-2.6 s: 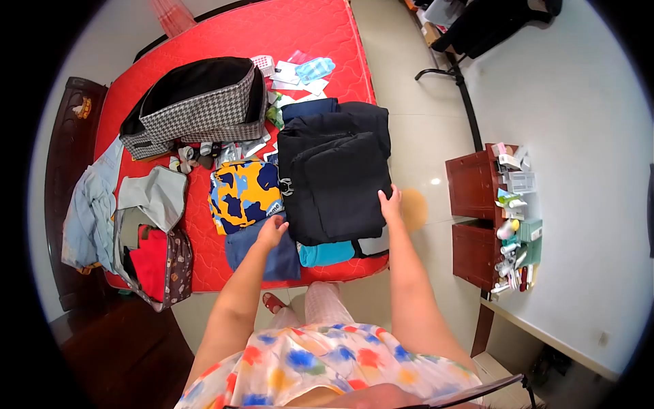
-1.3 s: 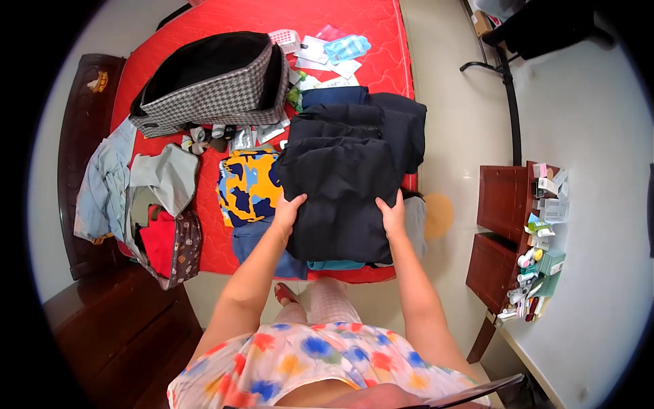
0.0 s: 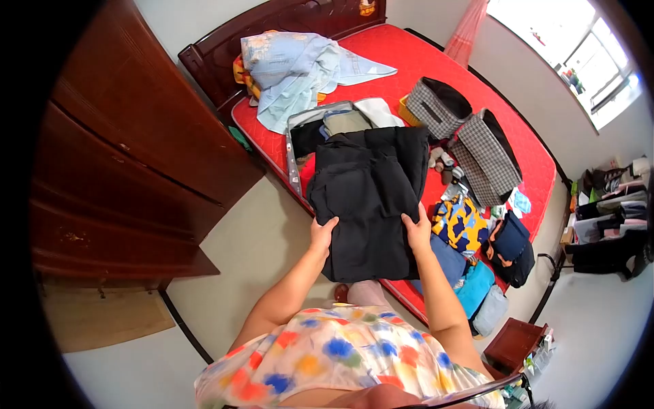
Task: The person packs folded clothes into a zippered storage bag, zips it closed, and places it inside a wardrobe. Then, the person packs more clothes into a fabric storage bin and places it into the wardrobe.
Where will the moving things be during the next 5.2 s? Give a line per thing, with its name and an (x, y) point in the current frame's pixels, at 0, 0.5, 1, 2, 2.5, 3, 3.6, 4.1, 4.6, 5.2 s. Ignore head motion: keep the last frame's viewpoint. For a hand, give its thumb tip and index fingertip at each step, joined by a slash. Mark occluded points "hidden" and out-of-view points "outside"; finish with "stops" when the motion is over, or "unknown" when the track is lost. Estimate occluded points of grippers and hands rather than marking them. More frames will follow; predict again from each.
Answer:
stack of folded black clothes: (370, 202) (344, 170) (343, 174) (342, 168) (336, 169) (336, 168) (336, 168) hidden hidden hidden
gray cartoon-print storage bag: (327, 125) (327, 125) (327, 125) (327, 125) (348, 162) (354, 145) (353, 144) (348, 167) (350, 160) (342, 160)
left hand: (338, 217)/(332, 209) (318, 169)/(313, 167) (323, 166)/(305, 168) (345, 163)/(353, 140) (341, 162)/(350, 140) (348, 109)/(345, 106) (334, 90)/(334, 82) (293, 142)/(294, 134) (333, 175)/(348, 154) (327, 175)/(344, 154)
right hand: (406, 215)/(416, 200) (370, 150)/(379, 139) (375, 161)/(384, 149) (417, 172)/(420, 176) (424, 159)/(425, 162) (386, 132)/(384, 126) (372, 170)/(370, 160) (330, 211)/(330, 201) (330, 205)/(330, 195) (358, 189)/(360, 201)

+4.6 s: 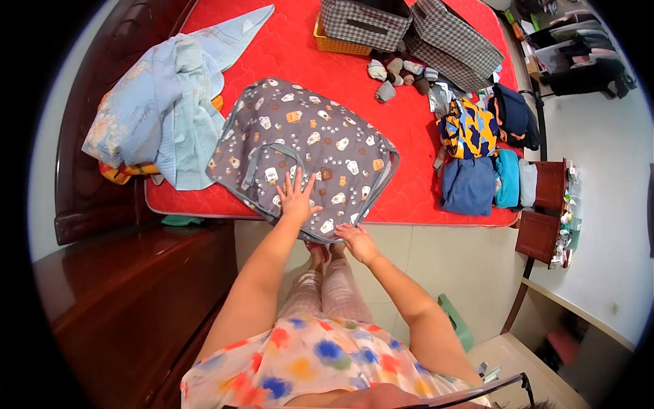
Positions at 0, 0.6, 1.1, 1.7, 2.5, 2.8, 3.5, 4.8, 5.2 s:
gray cartoon-print storage bag: (304, 158) (296, 163) (296, 169) (313, 165) (303, 169) (300, 175) (293, 183) (259, 212) (255, 214)
left hand: (319, 211)/(314, 174) (313, 215)/(309, 178) (268, 176)/(258, 163) (233, 145)/(228, 145) (231, 168)/(238, 168) (228, 177)/(240, 175) (225, 187)/(237, 182) (192, 242)/(203, 229) (188, 245)/(200, 231)
right hand: (346, 243)/(336, 233) (353, 197)/(362, 203) (360, 203)/(362, 213) (373, 198)/(373, 206) (382, 161)/(374, 158) (376, 168)/(365, 162) (371, 184)/(360, 175) (302, 171)/(292, 172) (298, 172)/(288, 173)

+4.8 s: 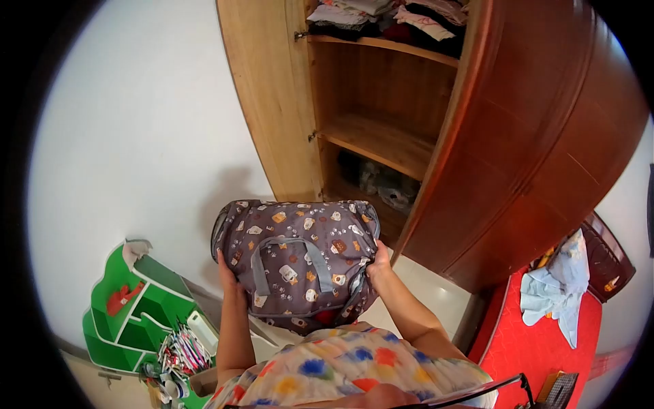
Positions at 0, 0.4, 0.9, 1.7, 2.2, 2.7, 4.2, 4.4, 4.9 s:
gray cartoon-print storage bag: (298, 261) (293, 263) (344, 257) (366, 259) (361, 261) (373, 294) (316, 344) (317, 339) (326, 349)
left hand: (219, 249)/(236, 245) (214, 250)/(233, 244) (231, 247)/(248, 243) (238, 240)/(256, 236) (226, 235)/(235, 235) (281, 340)/(277, 344) (251, 344)/(248, 335) (252, 342)/(243, 334) (284, 357)/(273, 349)
right hand: (373, 236)/(362, 233) (372, 235)/(361, 232) (400, 232)/(387, 230) (405, 241)/(389, 236) (409, 246)/(389, 244) (406, 258)/(387, 257) (325, 310)/(311, 319) (329, 308)/(316, 314) (388, 300)/(375, 295)

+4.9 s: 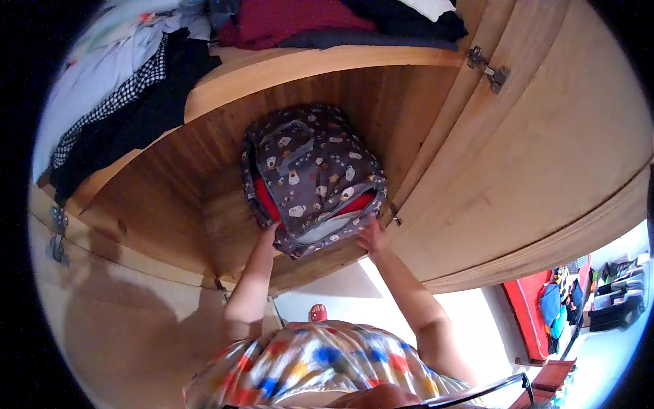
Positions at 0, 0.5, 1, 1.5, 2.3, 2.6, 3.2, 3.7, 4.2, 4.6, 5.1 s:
gray cartoon-print storage bag: (314, 179) (316, 179) (325, 164) (327, 136) (327, 136) (327, 136) (327, 136) hidden hidden hidden hidden
large houndstooth fabric bin: (588, 211) (588, 211) (588, 211) (588, 211) (588, 211) (588, 211) (588, 211) (588, 211) (588, 211) (588, 211) (578, 223)
left hand: (276, 218)/(273, 219) (296, 202)/(289, 211) (301, 192)/(291, 191) (359, 187)/(362, 183) (451, 270)/(451, 270) (460, 267)/(459, 267) (454, 228)/(450, 234) (480, 223)/(479, 226) (482, 212)/(482, 215) (458, 225)/(459, 227) (440, 233)/(440, 236)
right hand: (371, 214)/(367, 220) (355, 199)/(380, 198) (361, 190)/(383, 176) (389, 207)/(387, 199) (459, 277)/(455, 271) (467, 274)/(464, 270) (480, 271)/(478, 269) (495, 271)/(494, 268) (504, 248)/(503, 245) (501, 234)/(502, 235) (509, 238)/(517, 235)

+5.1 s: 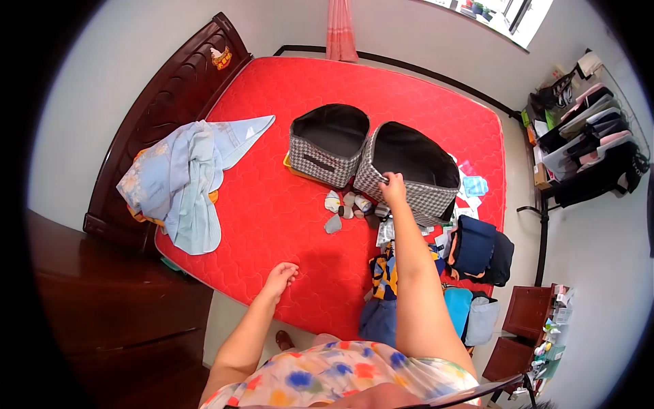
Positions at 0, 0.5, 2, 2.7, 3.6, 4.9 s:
large houndstooth fabric bin: (409, 169) (385, 194) (338, 252) (311, 256) stops
stack of folded blue clothes: (378, 321) (378, 321) (378, 321) (378, 321) (377, 314) (377, 307)
left hand: (293, 268)/(296, 268) (327, 218)/(317, 218) (306, 292)/(304, 283) (296, 287)/(296, 277) (353, 317)/(350, 324) (368, 310)/(359, 285)
right hand: (379, 184)/(387, 171) (335, 250)/(331, 238) (380, 294)/(388, 282) (377, 282)/(379, 274) (370, 315)/(383, 294) (379, 317)/(392, 295)

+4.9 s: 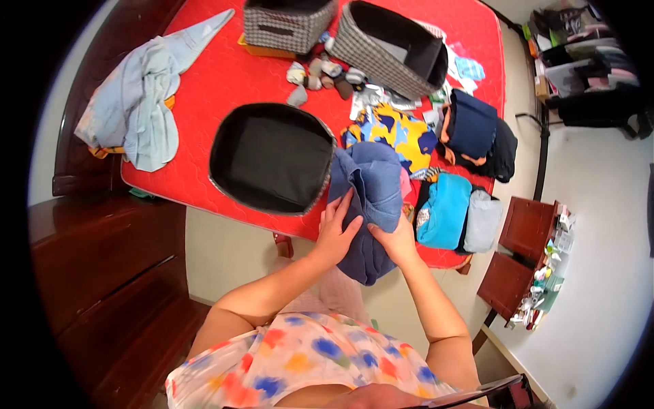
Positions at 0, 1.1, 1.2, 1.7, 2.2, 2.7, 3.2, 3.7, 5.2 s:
stack of folded blue clothes: (366, 210) (286, 130) (306, 149) stops
folded pink garment: (405, 184) (286, 160) (284, 160) (292, 167) (276, 160) (283, 155) (287, 150) stops
red garment with gold print: hidden (406, 224) (406, 224) (406, 224) (406, 224) (406, 224) (406, 224) (390, 221) (377, 221)
left hand: (359, 220)/(348, 191) (276, 169)/(263, 143) (277, 178)/(269, 150) (285, 177)/(276, 161) (270, 188)/(273, 157) (275, 173)/(271, 154) (342, 184)/(342, 165) (380, 231)/(368, 235) (384, 229)/(364, 212)
right hand: (371, 227)/(384, 203) (282, 188)/(285, 172) (301, 182)/(308, 166) (309, 186)/(321, 179) (292, 175)/(291, 145) (297, 172)/(298, 147) (377, 195)/(381, 184) (412, 202)/(429, 186) (394, 224)/(390, 219)

